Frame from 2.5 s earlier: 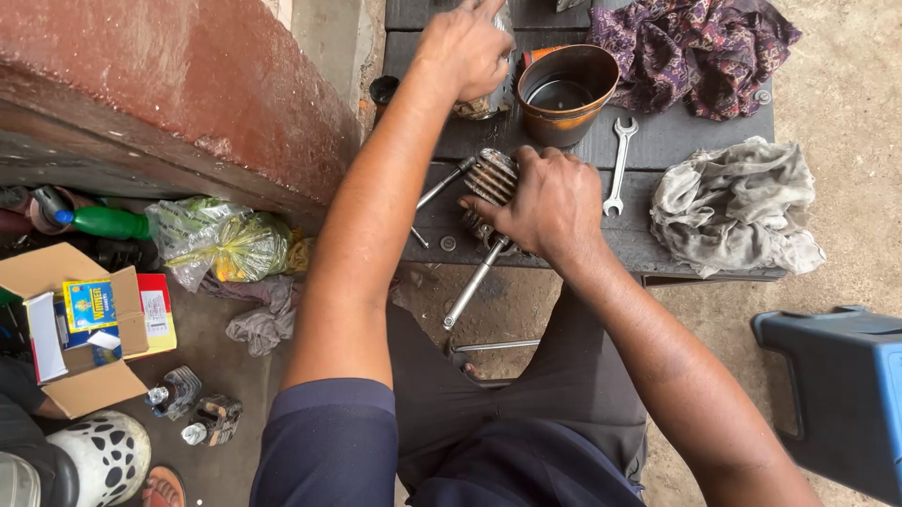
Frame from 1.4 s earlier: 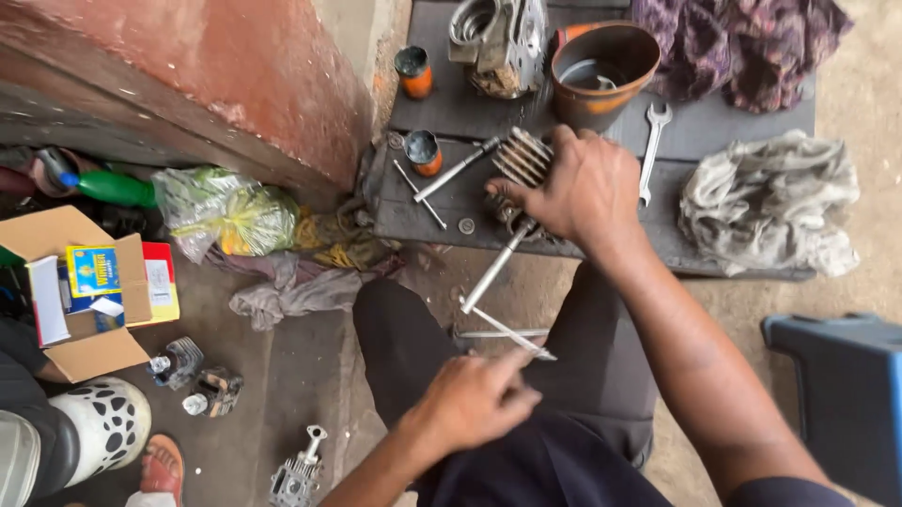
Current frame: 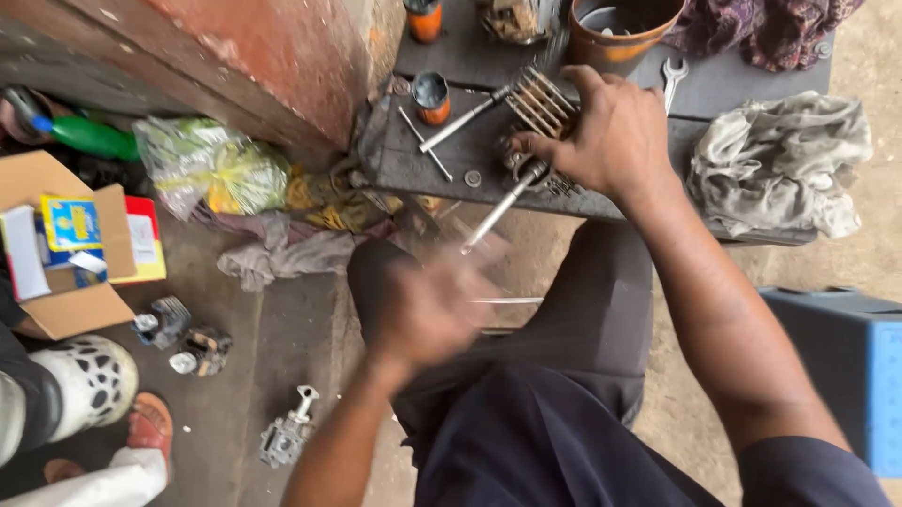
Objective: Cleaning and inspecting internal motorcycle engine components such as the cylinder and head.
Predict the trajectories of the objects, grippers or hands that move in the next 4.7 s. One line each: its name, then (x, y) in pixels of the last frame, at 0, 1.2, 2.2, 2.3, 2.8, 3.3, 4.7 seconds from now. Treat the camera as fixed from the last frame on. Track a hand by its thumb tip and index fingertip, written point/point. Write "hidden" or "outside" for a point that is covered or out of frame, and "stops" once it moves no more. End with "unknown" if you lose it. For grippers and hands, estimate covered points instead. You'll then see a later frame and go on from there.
left hand: (504, 303)/(485, 296) (494, 301)/(496, 269) (502, 316)/(500, 297) (457, 248)/(462, 228) (488, 308)/(487, 259) (441, 235)/(447, 194) (469, 287)/(480, 255)
right hand: (516, 144)/(574, 70) (506, 142)/(567, 63) (509, 145)/(568, 81) (508, 151)/(566, 92) (514, 140)/(572, 78) (507, 142)/(568, 80) (518, 130)/(572, 73)

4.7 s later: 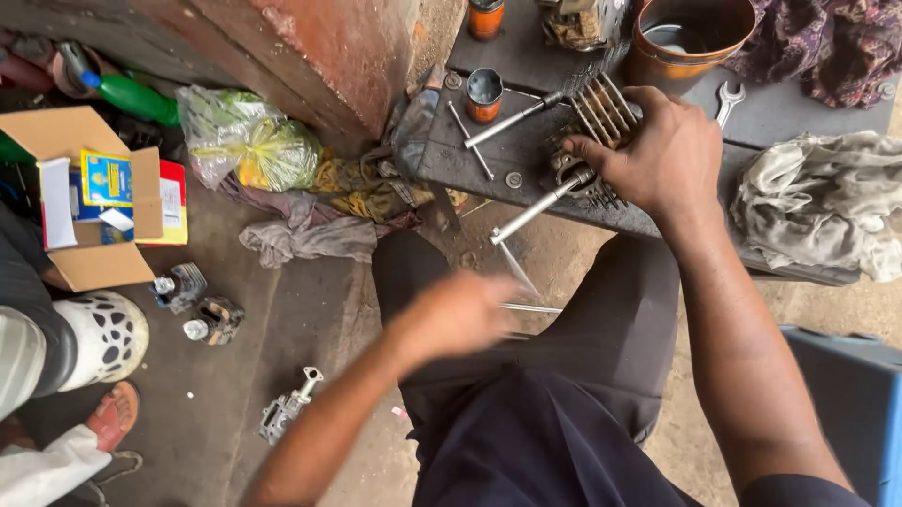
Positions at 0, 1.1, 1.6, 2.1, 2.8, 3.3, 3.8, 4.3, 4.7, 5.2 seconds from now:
large T-handle socket wrench: (527, 215) (545, 218) (529, 222) (535, 227) (532, 217) (531, 216) (524, 218) (533, 216) (528, 217) (522, 221)
left hand: (501, 297)/(514, 266) (532, 309)/(534, 283) (513, 319)/(501, 298) (487, 261)/(497, 210) (490, 260)/(489, 226) (541, 327)/(537, 301) (467, 279)/(460, 248) (522, 271)/(527, 253) (470, 214)/(476, 172) (513, 343)/(496, 322)

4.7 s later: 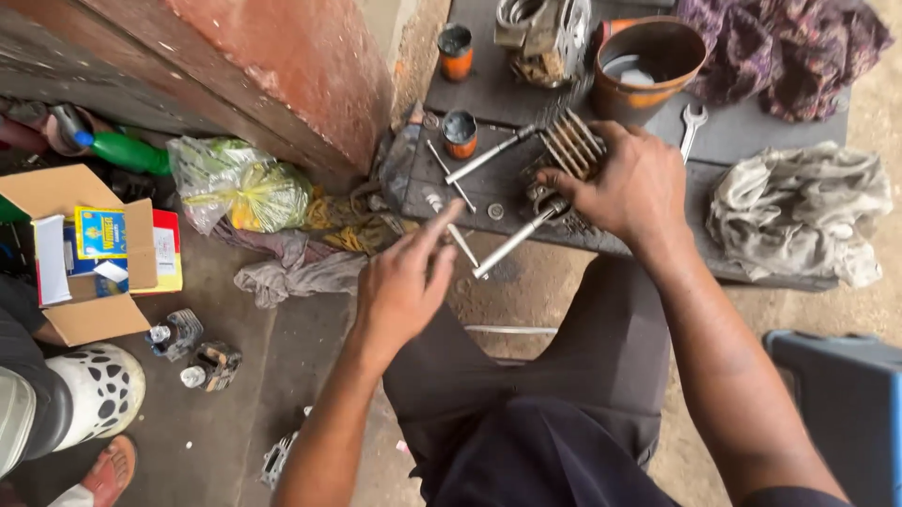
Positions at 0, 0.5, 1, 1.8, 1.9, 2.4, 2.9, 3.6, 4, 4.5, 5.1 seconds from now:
left hand: (453, 246)/(456, 204) (506, 367)/(488, 346) (444, 250)/(447, 210) (506, 387)/(530, 334) (487, 312)/(483, 301) (481, 350)/(476, 333) (448, 265)/(453, 224) (496, 336)/(484, 295) (507, 378)/(510, 307) (461, 279)/(455, 252) (456, 281)/(456, 284)
right hand: (542, 182)/(601, 125) (545, 180)/(607, 128) (544, 176)/(614, 114) (542, 190)/(613, 133) (541, 191)/(610, 138) (546, 187)/(610, 137) (541, 187)/(613, 119) (542, 186)/(600, 135) (543, 187)/(602, 137) (540, 186)/(607, 131) (540, 192)/(598, 148)

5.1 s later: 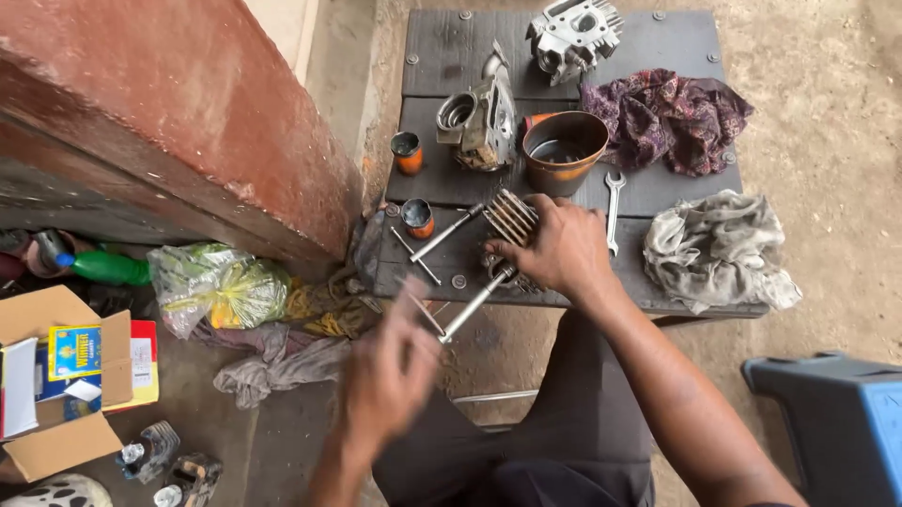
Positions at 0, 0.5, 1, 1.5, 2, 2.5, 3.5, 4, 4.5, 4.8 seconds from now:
left hand: (426, 340)/(428, 343) (489, 416)/(471, 387) (446, 340)/(440, 322) (475, 410)/(480, 383) (440, 341)/(446, 316) (479, 405)/(484, 385) (485, 391)/(479, 381) (441, 370)/(440, 349) (450, 355)/(449, 343) (472, 404)/(462, 393)
right hand: (489, 249)/(533, 206) (489, 249)/(532, 199) (486, 242)/(537, 182) (489, 246)/(534, 193) (490, 243)/(541, 183) (489, 251)/(539, 193) (480, 246)/(530, 205) (479, 247)/(530, 220) (474, 247)/(528, 225) (475, 253)/(522, 218)

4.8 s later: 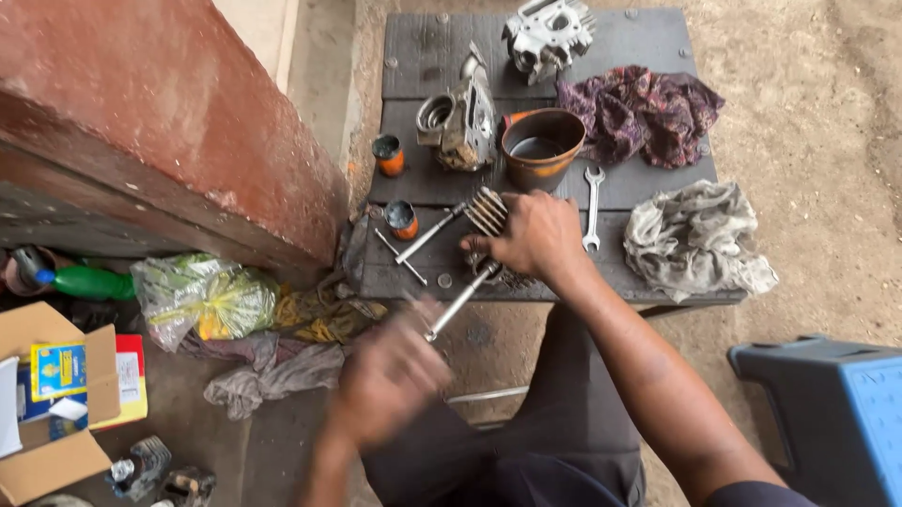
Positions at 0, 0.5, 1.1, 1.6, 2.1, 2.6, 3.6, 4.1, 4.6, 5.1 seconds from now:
dirty finned cylinder head: (495, 232) (495, 229) (494, 230) (492, 231) (503, 234) (499, 232) (484, 208) (505, 215) stops
large T-handle socket wrench: (457, 304) (456, 302) (456, 304) (457, 306) (466, 302) (476, 302) (488, 289) (491, 306) stops
left hand: (464, 400)/(454, 389) (434, 371)/(421, 345) (402, 340)/(404, 325) (478, 405)/(489, 342) (416, 337)/(419, 309) (474, 327)/(457, 301) (487, 313)/(475, 313) (485, 326)/(476, 327) (448, 313)/(485, 328) (494, 331)/(476, 323)
right hand: (461, 250)/(506, 214) (461, 246)/(510, 209) (461, 246)/(502, 202) (460, 249)/(502, 211) (467, 250)/(508, 198) (474, 252)/(508, 195) (476, 241)/(499, 173) (504, 261)/(531, 197) stops

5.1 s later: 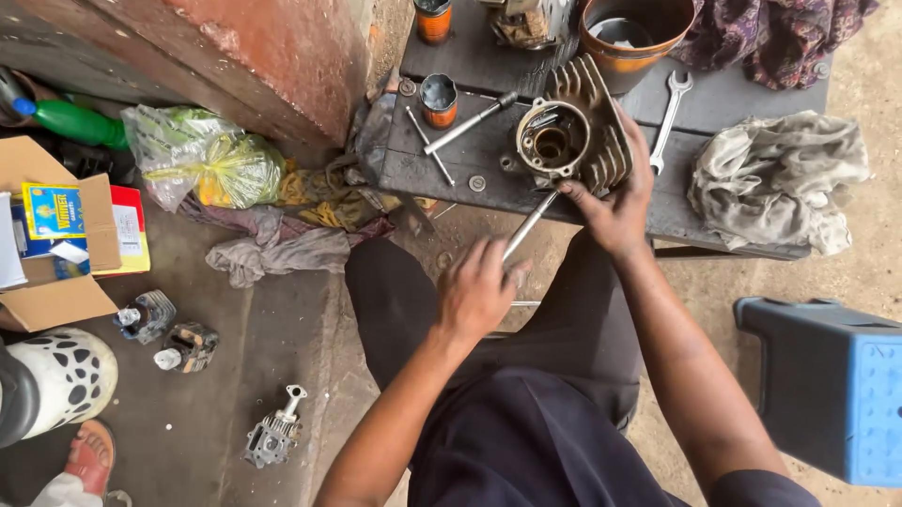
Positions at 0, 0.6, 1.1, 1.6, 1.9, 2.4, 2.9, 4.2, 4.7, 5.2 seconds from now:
dirty finned cylinder head: (571, 131) (568, 126) (579, 121) (581, 120) (579, 124) (580, 115) (581, 129) (564, 143) (566, 141) (566, 120)
large T-handle socket wrench: (521, 232) (517, 224) (518, 225) (516, 223) (514, 227) (524, 228) (524, 235) (507, 245) (512, 244) (510, 225)
left hand: (527, 262)/(506, 248) (495, 239)/(512, 258) (447, 227)/(460, 207) (471, 256)/(465, 220) (465, 260)/(460, 213) (529, 313)/(531, 256) (468, 266)/(466, 226) (440, 264)/(440, 232) (533, 354)/(539, 300) (452, 244)/(445, 204)
right hand: (553, 186)/(608, 112) (549, 182)/(602, 119) (559, 179)/(646, 68) (560, 177)/(622, 77) (561, 181)/(621, 85) (576, 174)/(649, 32) (577, 180)/(627, 55) (557, 152)/(605, 133) (557, 146)/(594, 120) (563, 129)/(600, 113)

